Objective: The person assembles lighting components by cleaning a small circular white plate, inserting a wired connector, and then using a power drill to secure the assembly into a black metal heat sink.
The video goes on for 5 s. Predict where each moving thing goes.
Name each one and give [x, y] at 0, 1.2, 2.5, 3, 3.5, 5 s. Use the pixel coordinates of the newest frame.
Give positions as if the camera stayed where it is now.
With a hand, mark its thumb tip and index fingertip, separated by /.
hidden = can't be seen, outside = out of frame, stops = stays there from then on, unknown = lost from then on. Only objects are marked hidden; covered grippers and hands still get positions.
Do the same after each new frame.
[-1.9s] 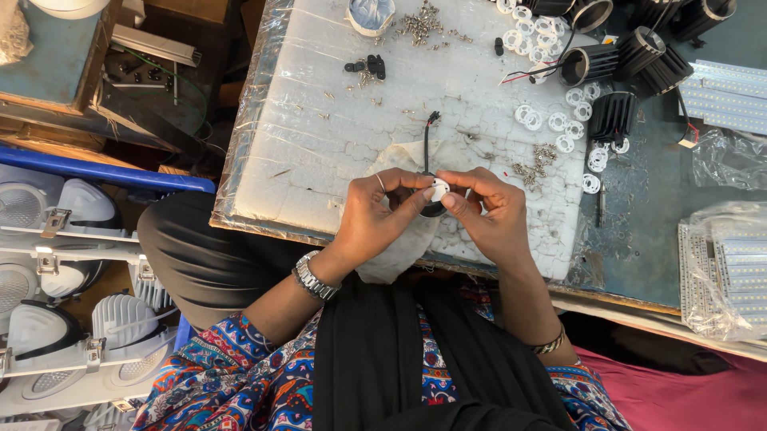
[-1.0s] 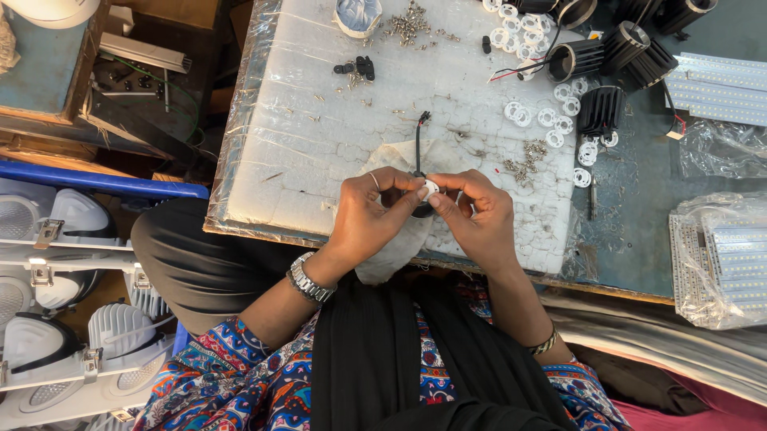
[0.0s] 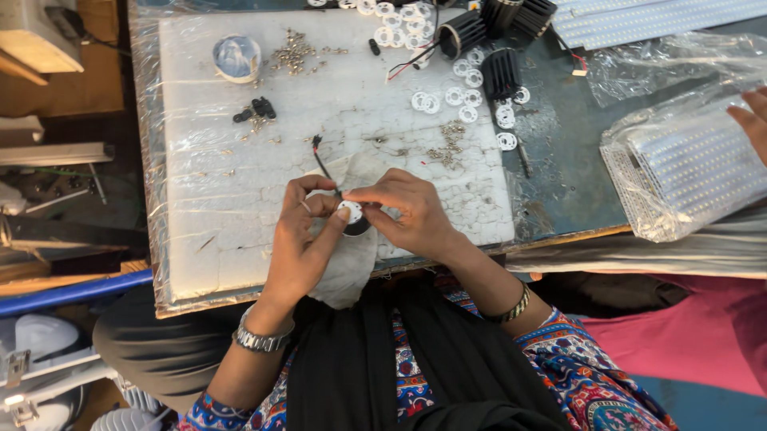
left hand: [347, 214]/[348, 216] [353, 223]/[353, 208] [358, 219]/[357, 211] stops
right hand: [367, 210]/[349, 193] [368, 211]/[358, 200] [375, 215]/[365, 203] [372, 211]/[363, 204] [367, 213]/[359, 207] [362, 218]/[356, 213]

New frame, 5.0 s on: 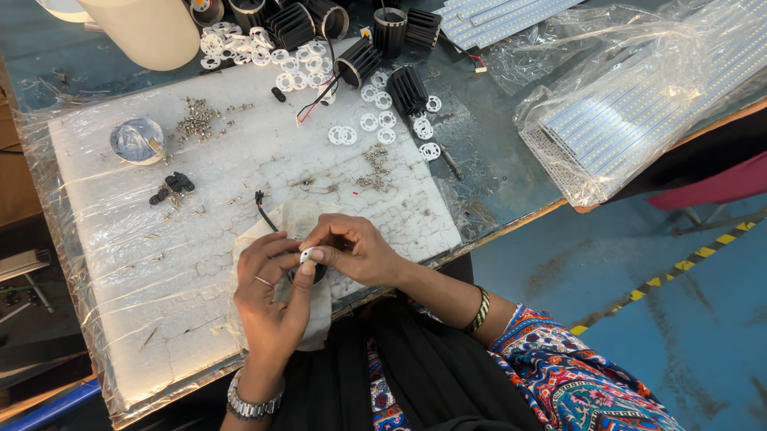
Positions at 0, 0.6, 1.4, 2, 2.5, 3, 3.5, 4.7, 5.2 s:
small white round LED plate: [308, 255] [308, 255] [306, 257] [321, 302] [325, 287] [338, 301] [323, 287] [310, 274] [311, 275]
black finned heat sink with cable: [314, 271] [314, 271] [314, 271] [306, 275] [293, 273] [301, 283] stops
left hand: [310, 262]/[306, 258] [310, 262]/[305, 261] [307, 264]/[304, 262] [306, 270]/[310, 257] [313, 289]/[316, 267] [322, 310]/[323, 290] [313, 289]/[309, 279] [302, 282]/[298, 270] [303, 284]/[299, 272]
right hand: [314, 255]/[308, 251] [314, 255]/[306, 251] [312, 256]/[307, 253] [323, 299]/[316, 294] [331, 290]/[326, 286] [345, 306]/[336, 303] [331, 288]/[320, 287] [336, 276]/[323, 264] [334, 277]/[323, 266]

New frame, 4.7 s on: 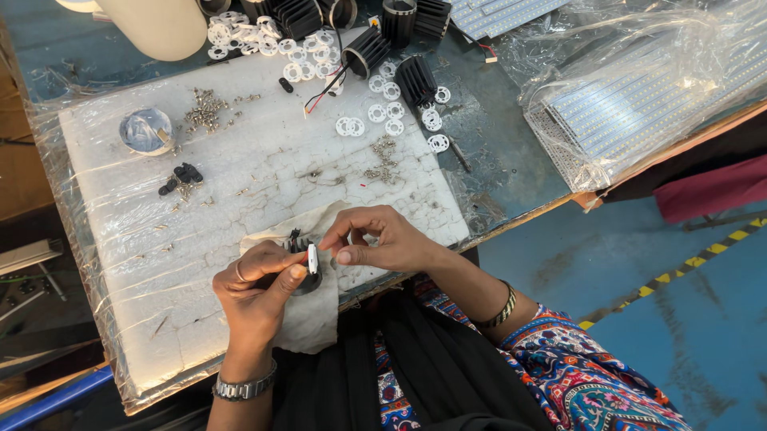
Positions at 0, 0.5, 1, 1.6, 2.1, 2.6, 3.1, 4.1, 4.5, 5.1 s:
small white round LED plate: [313, 259] [314, 259] [316, 260] [317, 261] [319, 261] [323, 258] [322, 258] [321, 258] [321, 258] [283, 234]
left hand: [305, 267]/[301, 254] [306, 269]/[301, 256] [307, 270]/[303, 258] [309, 271]/[304, 259] [310, 272]/[306, 260] [314, 268]/[310, 256] [314, 267]/[310, 255] [311, 268]/[308, 255] [312, 268]/[308, 255] [277, 245]/[271, 242]
right hand: [339, 261]/[326, 249] [337, 261]/[326, 250] [336, 261]/[325, 250] [336, 260]/[326, 249] [332, 260]/[323, 248] [331, 264]/[323, 253] [329, 266]/[324, 258] [328, 266]/[323, 258] [328, 268]/[321, 258] [349, 223]/[341, 217]

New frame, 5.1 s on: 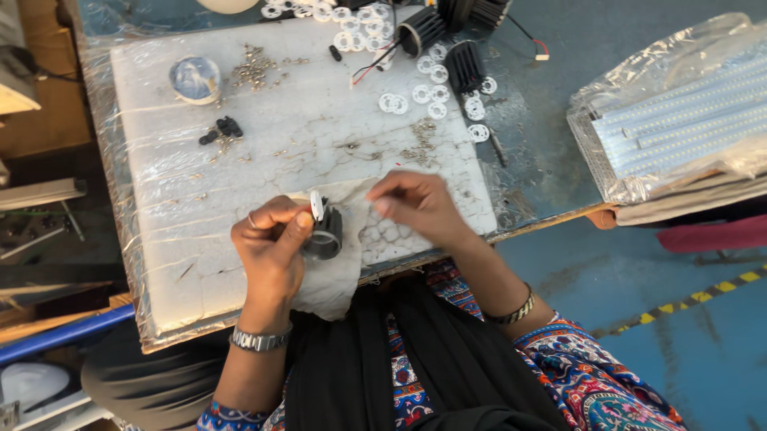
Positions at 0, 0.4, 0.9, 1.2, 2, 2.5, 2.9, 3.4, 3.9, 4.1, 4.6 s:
small white round LED plate: [316, 206] [282, 197] [273, 195] [273, 196] [274, 192] [274, 192] [274, 194] [286, 193] [282, 201] [281, 194] [288, 185]
small paste applicator stick: [209, 94] [200, 97] [189, 99] [181, 83] [191, 99] [189, 97] [221, 85] [223, 83] [214, 83] [213, 74] [299, 141]
left hand: [309, 215]/[304, 212] [272, 211]/[276, 212] [263, 209]/[273, 212] [266, 210]/[274, 219] [266, 208]/[276, 211] [266, 207]/[274, 216] [267, 208]/[278, 214] [281, 211]/[285, 212] [275, 214]/[282, 220] [276, 213]/[283, 213] [279, 201]/[289, 205]
right hand: [381, 207]/[373, 200] [319, 113]/[317, 102] [203, 94]/[197, 81] [195, 63]/[197, 59] [203, 85]/[207, 84] [202, 81]/[205, 76] [238, 72]/[239, 73] [248, 76]/[246, 71] [234, 75]/[230, 66] [232, 66]/[227, 57] [338, 143]/[329, 127]

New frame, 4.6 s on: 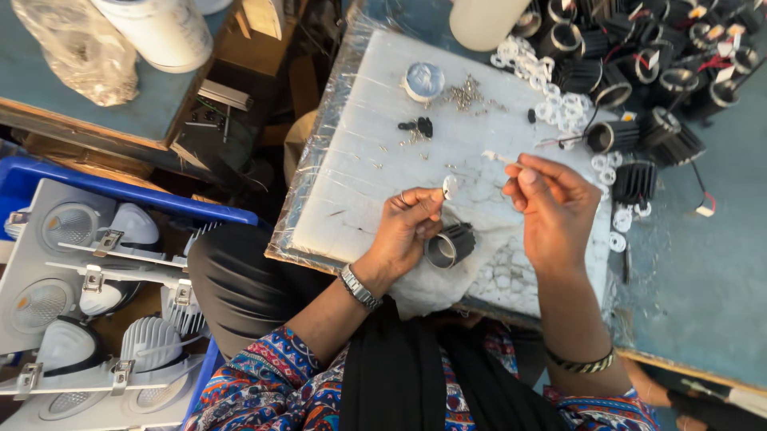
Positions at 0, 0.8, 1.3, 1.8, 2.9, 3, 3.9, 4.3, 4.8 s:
small white round LED plate: [449, 187] [455, 189] [456, 189] [457, 193] [461, 191] [460, 190] [460, 189] [458, 186] [498, 196]
small paste applicator stick: [500, 158] [487, 196] [479, 199] [476, 203] [496, 189] [504, 178] [475, 93] stops
left hand: [435, 195]/[440, 202] [442, 196]/[448, 201] [441, 196]/[449, 199] [442, 201]/[450, 200] [446, 200]/[452, 203] [446, 198]/[452, 203] [445, 196]/[449, 202] [445, 193]/[451, 196] [482, 202]/[488, 199]
right hand: [526, 175]/[524, 160] [487, 210]/[492, 200] [472, 220]/[478, 208] [475, 221]/[473, 208] [503, 198]/[503, 186] [513, 184]/[513, 173] [476, 133]/[473, 99] [455, 276]/[474, 246] [462, 258]/[487, 218]

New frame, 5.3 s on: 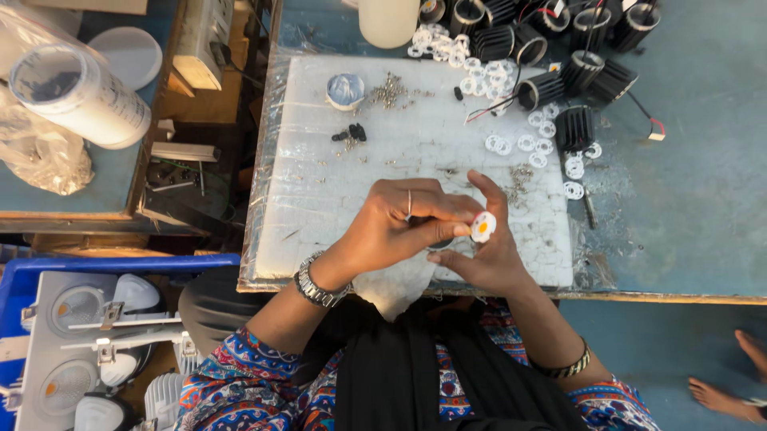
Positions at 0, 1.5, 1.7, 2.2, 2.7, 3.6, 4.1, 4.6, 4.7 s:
small white round LED plate: [483, 227] [483, 221] [479, 229] [473, 248] [466, 235] [456, 229] [438, 223] [410, 206] [405, 203]
black finned heat sink with cable: [436, 231] [451, 233] [447, 237] [434, 226] [421, 213] [431, 215] [416, 215] [405, 212] [398, 211]
left hand: [459, 230]/[470, 213] [464, 232]/[468, 215] [464, 239]/[465, 221] [459, 257]/[459, 238] [450, 247]/[450, 229] [443, 239]/[443, 224] [428, 233]/[428, 217] [397, 218]/[399, 205] [395, 216]/[393, 204]
right hand: [431, 261]/[470, 177] [440, 235]/[440, 223] [447, 242]/[447, 227] [427, 235]/[435, 226] [432, 239]/[433, 208] [418, 245]/[444, 203] [398, 248]/[443, 195] [383, 237]/[435, 179] [377, 237]/[429, 177]

